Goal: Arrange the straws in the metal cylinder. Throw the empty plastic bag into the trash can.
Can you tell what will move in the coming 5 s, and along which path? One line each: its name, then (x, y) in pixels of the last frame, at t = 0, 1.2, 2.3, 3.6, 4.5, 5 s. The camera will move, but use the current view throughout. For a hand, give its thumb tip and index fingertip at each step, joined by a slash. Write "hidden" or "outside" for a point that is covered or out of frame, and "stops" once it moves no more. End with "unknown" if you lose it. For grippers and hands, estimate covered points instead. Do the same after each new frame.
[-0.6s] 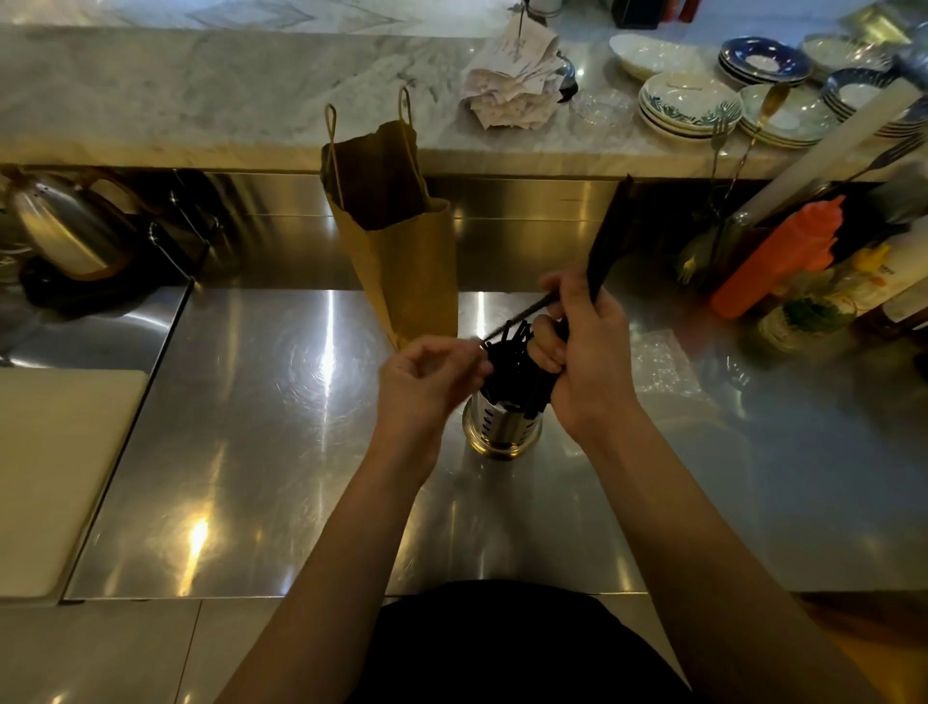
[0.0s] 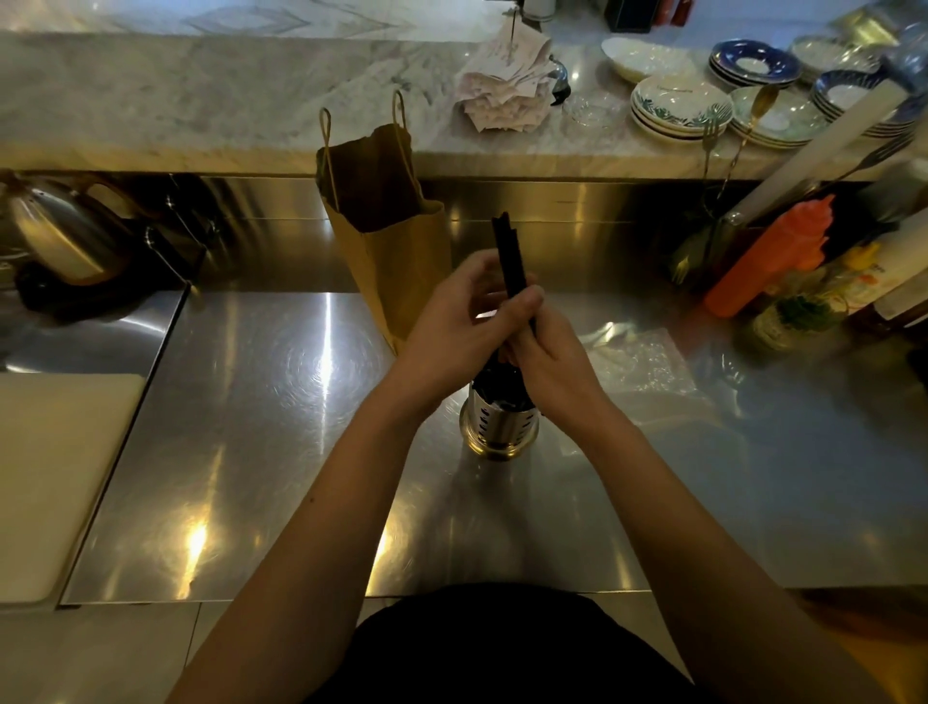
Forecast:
bunch of black straws: (515, 298) (512, 365) (518, 359) (512, 365) stops
clear plastic bag: (638, 377) (638, 377) (638, 377) (620, 385) (697, 340) (734, 296)
left hand: (530, 291)/(529, 262) (514, 349)/(516, 311) (519, 345)/(511, 306) (636, 420)/(620, 441) (665, 360)/(660, 358) (619, 313)/(628, 296)
right hand: (505, 300)/(482, 309) (540, 348)/(528, 329) (537, 358)/(547, 317) (604, 366)/(582, 340) (696, 295)/(697, 295) (768, 275)/(723, 251)

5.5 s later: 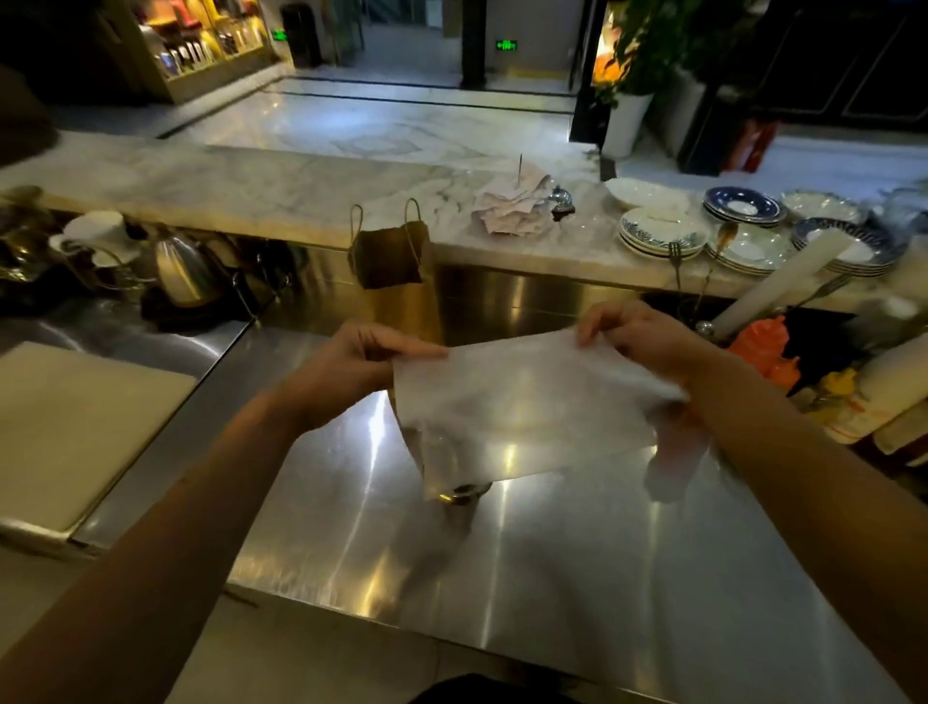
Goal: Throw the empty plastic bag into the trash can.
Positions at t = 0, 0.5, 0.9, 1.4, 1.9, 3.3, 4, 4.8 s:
clear plastic bag: (529, 406) (426, 444) (304, 439) (103, 496) outside hidden hidden outside
left hand: (415, 365)/(439, 355) (332, 404)/(374, 359) (263, 422)/(279, 407) (59, 499)/(61, 487) outside unknown
right hand: (584, 348)/(577, 342) (469, 342)/(456, 348) (364, 280)/(323, 307) (135, 476)/(160, 439) outside unknown

